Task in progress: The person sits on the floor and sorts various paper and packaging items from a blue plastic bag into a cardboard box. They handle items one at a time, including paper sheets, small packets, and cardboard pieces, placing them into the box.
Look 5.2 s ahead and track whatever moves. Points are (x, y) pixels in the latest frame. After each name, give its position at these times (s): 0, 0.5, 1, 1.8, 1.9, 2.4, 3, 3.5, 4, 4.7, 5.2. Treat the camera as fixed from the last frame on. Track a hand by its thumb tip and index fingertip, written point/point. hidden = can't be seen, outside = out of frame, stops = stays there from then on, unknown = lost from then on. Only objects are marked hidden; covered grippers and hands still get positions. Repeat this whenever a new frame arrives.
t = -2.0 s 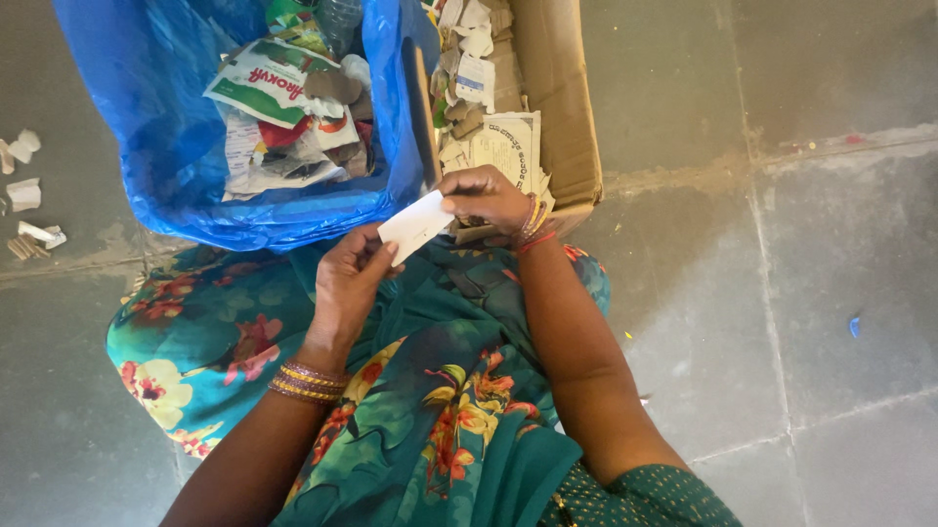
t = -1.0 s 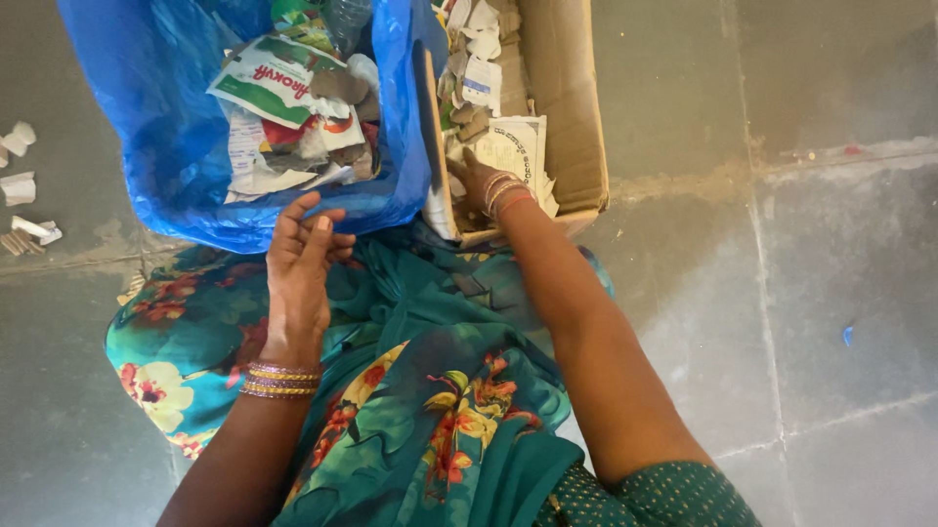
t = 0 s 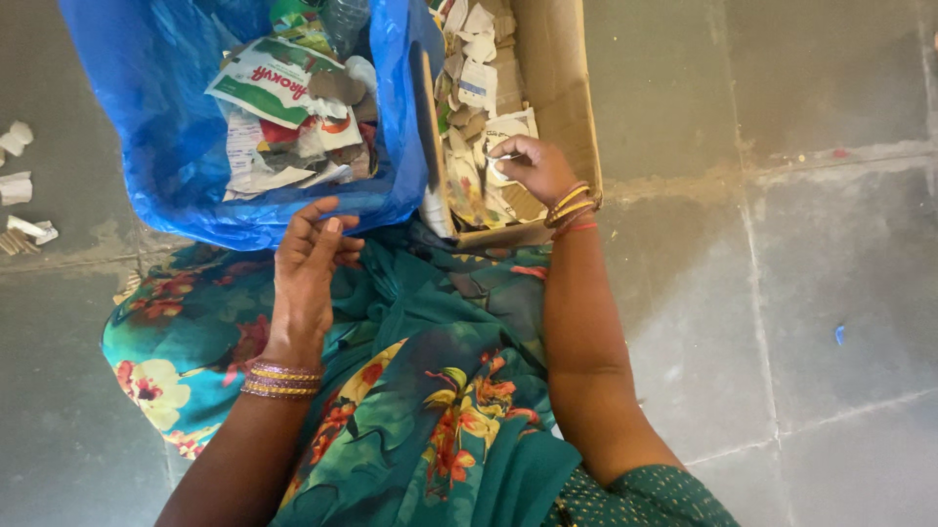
crumpled white paper scrap: (498, 170) (487, 214) (472, 204) (460, 203) (459, 210) (438, 220) (431, 236) (413, 228) (304, 158) stops
dark wrapper scrap: hidden (460, 217) (416, 248) (296, 138) (288, 144) stops
corrugated cardboard strip: hidden hidden hidden hidden hidden hidden (526, 197) (526, 197) (526, 197) (502, 180) (488, 169)
left hand: (336, 224)/(336, 205) (417, 247)/(401, 202) (414, 241)/(418, 234) (317, 190)/(294, 150) (373, 207)/(376, 185) (418, 226)/(417, 220) (417, 240)/(412, 237) (403, 230)/(403, 221) (293, 170)/(263, 134) (355, 192)/(348, 168) (397, 204)/(398, 192)
right hand: (497, 165)/(494, 155) (503, 211)/(498, 203) (496, 208)/(489, 200) (479, 206)/(473, 198) (475, 213)/(469, 203) (459, 216)/(454, 209) (451, 228)/(427, 212) (461, 213)/(456, 204) (523, 172)/(525, 163) (515, 208)/(518, 198) (471, 173)/(478, 161)

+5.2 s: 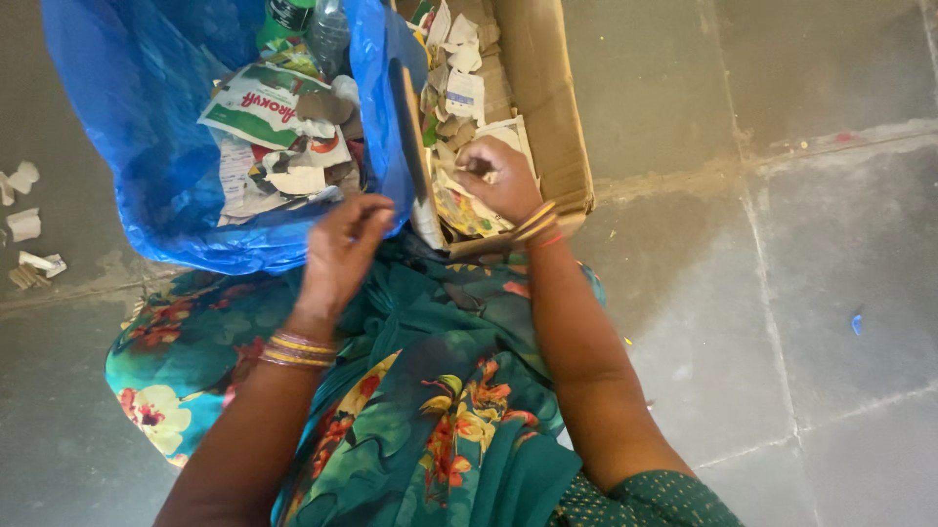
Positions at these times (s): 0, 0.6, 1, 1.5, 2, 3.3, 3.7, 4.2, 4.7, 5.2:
corrugated cardboard strip: (478, 174) (393, 204) (405, 223) (326, 183) (327, 96) stops
yellow and white printed card: (510, 138) (510, 138) (510, 138) (510, 138) (510, 138) (510, 138) (510, 138) (536, 135) (507, 169) (487, 160)
left hand: (386, 214)/(387, 203) (386, 222)/(391, 214) (399, 229)/(393, 238) (317, 196)/(314, 202) (310, 201)/(307, 185) (321, 204)/(326, 188) (321, 203)/(325, 186) (317, 198)/(321, 182) (334, 200)/(337, 184) (319, 197)/(314, 178)
right hand: (459, 180)/(464, 167) (434, 204)/(424, 161) (428, 219)/(423, 212) (506, 134)/(504, 129) (490, 137)/(493, 128) (450, 17)/outside (467, 74)/(463, 47) (519, 129)/(515, 115) (516, 212)/(525, 201) (519, 141)/(524, 126)

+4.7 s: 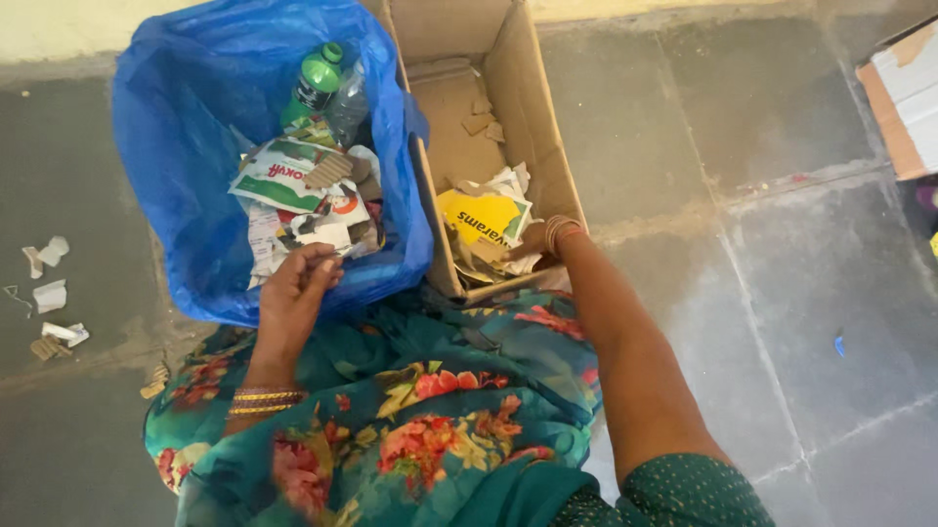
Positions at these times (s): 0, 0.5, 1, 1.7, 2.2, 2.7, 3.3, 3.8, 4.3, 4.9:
yellow and white printed card: (484, 220) (465, 214) stops
small brown cardboard scrap: (476, 123) (476, 123) (476, 123) (481, 149) (484, 169) (481, 162) (489, 210) (441, 223) (408, 228) (326, 226)
small brown cardboard piece: (481, 105) (481, 105) (481, 105) hidden hidden hidden hidden hidden (435, 235) (431, 251)
left hand: (329, 262)/(332, 248) (315, 261)/(310, 244) (336, 292)/(330, 278) (318, 264)/(312, 257) (311, 251)/(304, 246) (311, 257)/(304, 253) (308, 249)/(299, 244) (425, 254)/(414, 220) (389, 232)/(387, 223) (434, 260)/(418, 229)
right hand: (507, 261)/(515, 250) (503, 196)/(506, 183) (428, 156)/(429, 134) (472, 165)/(479, 127) (495, 167)/(487, 160) (487, 166)/(487, 166) (483, 223)/(483, 216) (449, 244)/(447, 239) (444, 242)/(439, 231) (442, 245)/(438, 227)

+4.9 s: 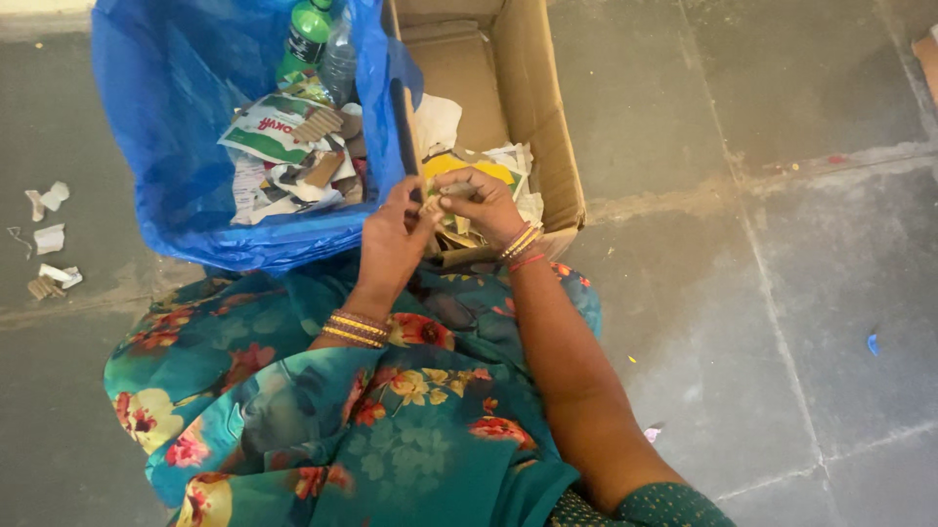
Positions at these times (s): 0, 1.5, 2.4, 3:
small brown cardboard piece: (432, 206) (325, 167) stops
small corrugated cardboard piece: hidden (441, 193) (345, 151) (344, 159)
left hand: (434, 214)/(420, 180) (377, 191)/(379, 184) (335, 170)/(325, 155) (305, 367)/(309, 354)
right hand: (444, 202)/(441, 182) (451, 191)/(445, 180) (460, 181)/(453, 178) (483, 174)/(476, 179)

